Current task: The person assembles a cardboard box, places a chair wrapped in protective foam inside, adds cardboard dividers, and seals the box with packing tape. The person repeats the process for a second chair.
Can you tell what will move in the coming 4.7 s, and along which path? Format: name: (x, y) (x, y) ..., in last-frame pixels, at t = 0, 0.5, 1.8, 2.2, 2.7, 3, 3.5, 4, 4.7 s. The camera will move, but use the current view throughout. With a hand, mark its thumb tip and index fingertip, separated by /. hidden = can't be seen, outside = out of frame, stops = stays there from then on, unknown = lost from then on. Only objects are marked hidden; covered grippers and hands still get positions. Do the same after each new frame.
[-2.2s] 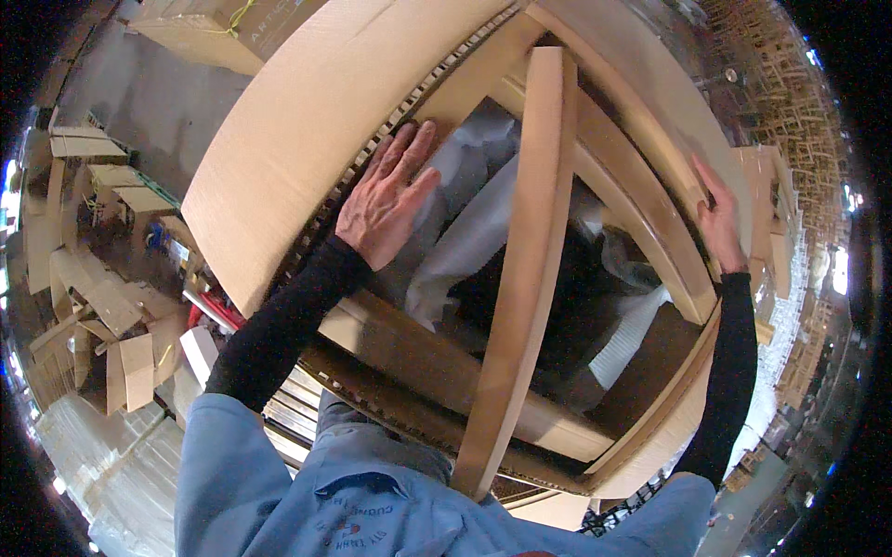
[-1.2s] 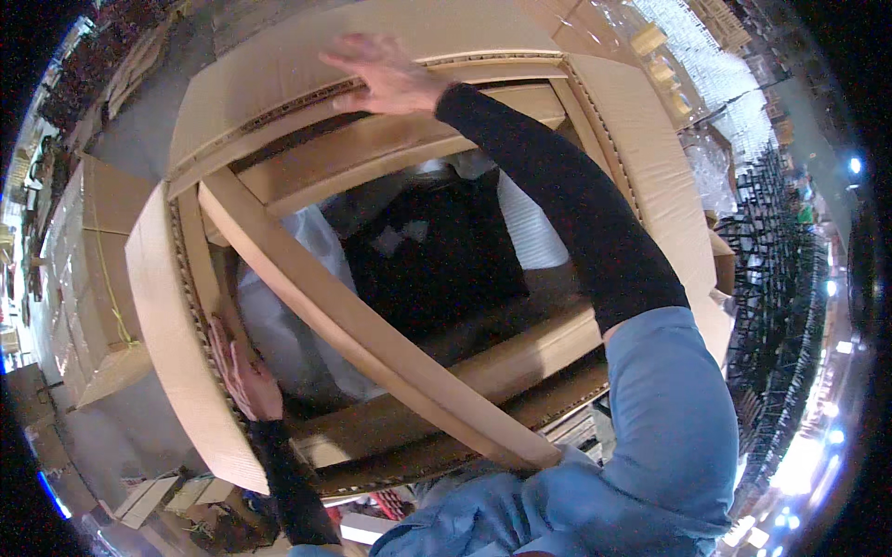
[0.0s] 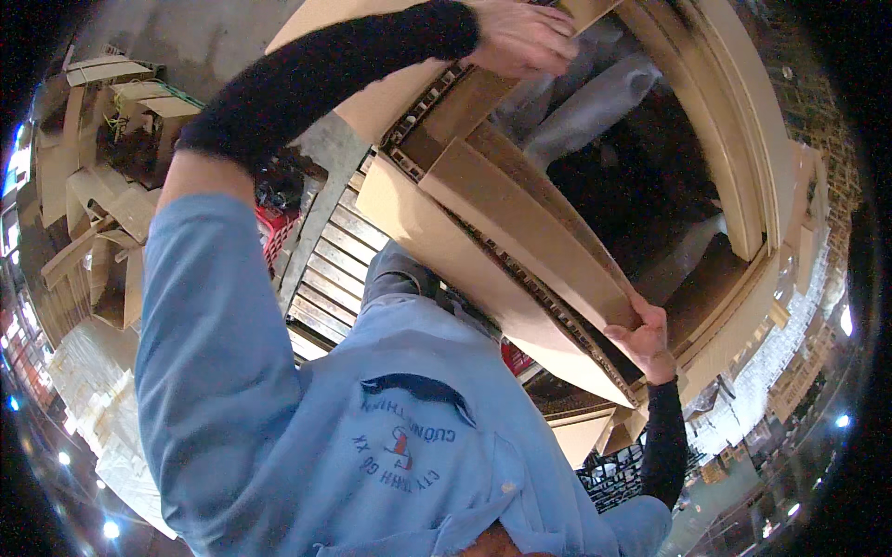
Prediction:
long folded cardboard strip: (537, 237) (535, 247) (613, 303) (623, 306) (655, 362) (664, 388) (664, 388) hidden hidden
left hand: (549, 72)/(553, 60) (572, 85)/(554, 61) (686, 289)/(681, 274) (690, 296)/(685, 279) (657, 343)/(674, 334) (677, 317)/(693, 299) (690, 364)/(714, 346) (540, 419)/(539, 411) (533, 441)/(534, 431)
right hand: (601, 333)/(619, 285) (588, 339)/(613, 294) (606, 278)/(607, 281) (610, 283)/(617, 277) (570, 346)/(600, 339) (600, 358)/(626, 364) (546, 396)/(551, 401) (506, 472)/(498, 475) (510, 462)/(508, 460)

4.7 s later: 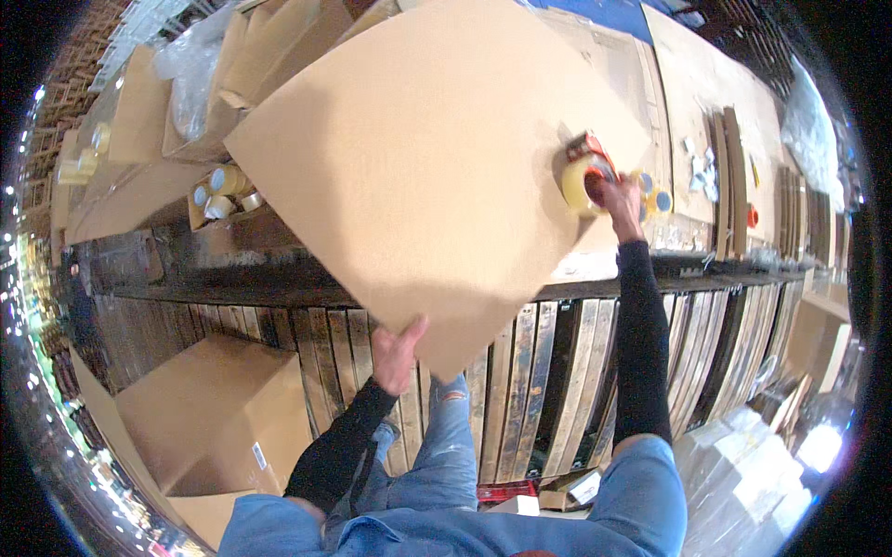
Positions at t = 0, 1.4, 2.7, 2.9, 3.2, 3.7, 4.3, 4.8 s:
large cardboard box: (202, 432) (202, 432) (202, 432) (202, 432) (202, 432) (202, 432) (263, 423) (223, 449)
flat cardboard sheet: (439, 174) (184, 521) (172, 506) (162, 498) (154, 497) (155, 487) (189, 532) (189, 532)
orange tape dispenser: (588, 177) (161, 419) (157, 457) (159, 475) (143, 469) (140, 449) (125, 425) (113, 393)
left hand: (420, 325)/(415, 310) (237, 550)/(234, 549) (161, 490)/(158, 489) (156, 489)/(152, 487) (114, 442)/(109, 437) (120, 437)/(115, 434) outside (252, 555)/(250, 553)
right hand: (601, 180)/(601, 180) (155, 446)/(152, 431) (151, 472)/(142, 457) (152, 484)/(136, 469) (134, 478)/(126, 458) (131, 463)/(128, 447) (127, 453)/(124, 445) (128, 427)/(117, 419)

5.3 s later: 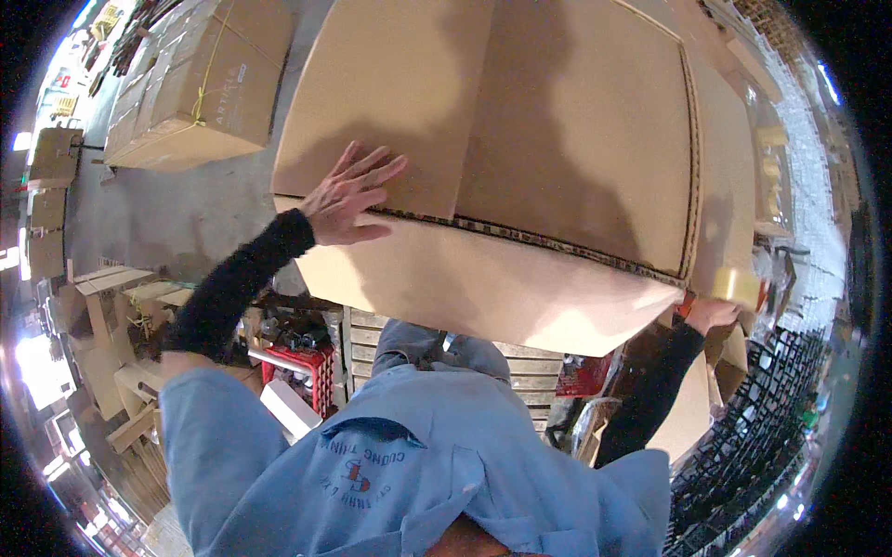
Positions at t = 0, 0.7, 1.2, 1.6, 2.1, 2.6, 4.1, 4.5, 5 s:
large cardboard box: (516, 153) (491, 171) (467, 202) (499, 154) (506, 128) (500, 133) (506, 121) (488, 120) (491, 145)
orange tape dispenser: (728, 290) (650, 269) (659, 229) (651, 248) (629, 156) (658, 95) (586, 128) stops
left hand: (384, 226)/(373, 203) (293, 221)/(310, 194) (262, 215)/(278, 180) (267, 232)/(290, 221) (349, 157)/(370, 149) (466, 103)/(476, 80) outside outside (366, 23)/(361, 16)
right hand: (734, 290)/(731, 281) (656, 264)/(658, 241) (665, 235)/(652, 213) (662, 238)/(650, 231) (651, 151)/(643, 150) (659, 111)/(653, 105) (695, 134)/(717, 152) (746, 116)/(728, 109) (647, 65)/(665, 57)

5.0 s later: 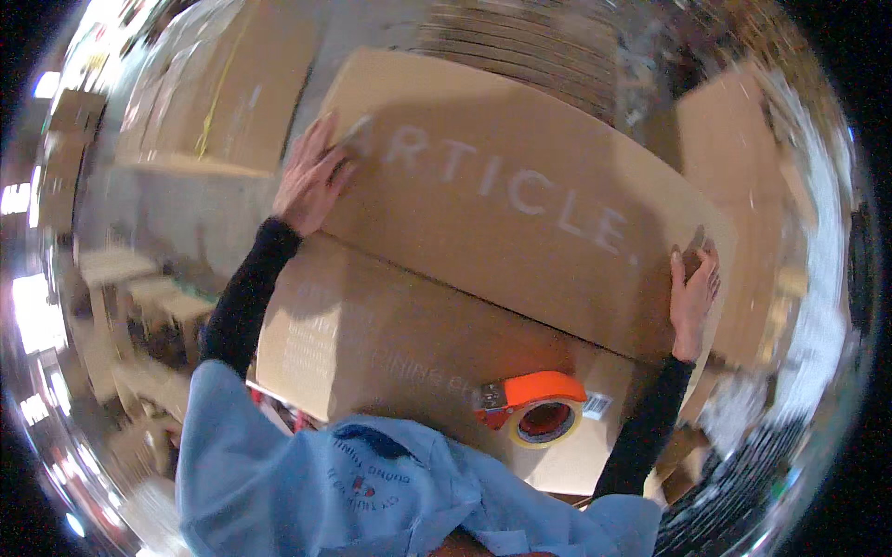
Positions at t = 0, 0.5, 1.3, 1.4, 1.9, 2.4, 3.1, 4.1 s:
large cardboard box: (481, 285) (443, 264) (448, 286) (447, 287) (500, 308) (513, 301) (543, 331) (486, 290)
orange tape dispenser: (535, 409) (535, 409) (535, 409) (535, 409) (535, 409) (535, 409) (535, 409) (690, 222)
left hand: (347, 166)/(342, 153) (187, 147)/(201, 137) (287, 153)/(286, 133) (313, 143)/(300, 117) (481, 96)/(461, 71) (510, 67)/(494, 63) (554, 84)/(540, 71) (591, 107)/(596, 77)
right hand: (675, 254)/(701, 239) (602, 126)/(617, 140) (602, 124)/(621, 135) (598, 126)/(618, 131) (546, 116)/(565, 109) (736, 237)/(722, 196) (713, 363)/(706, 343) (707, 205)/(735, 164)

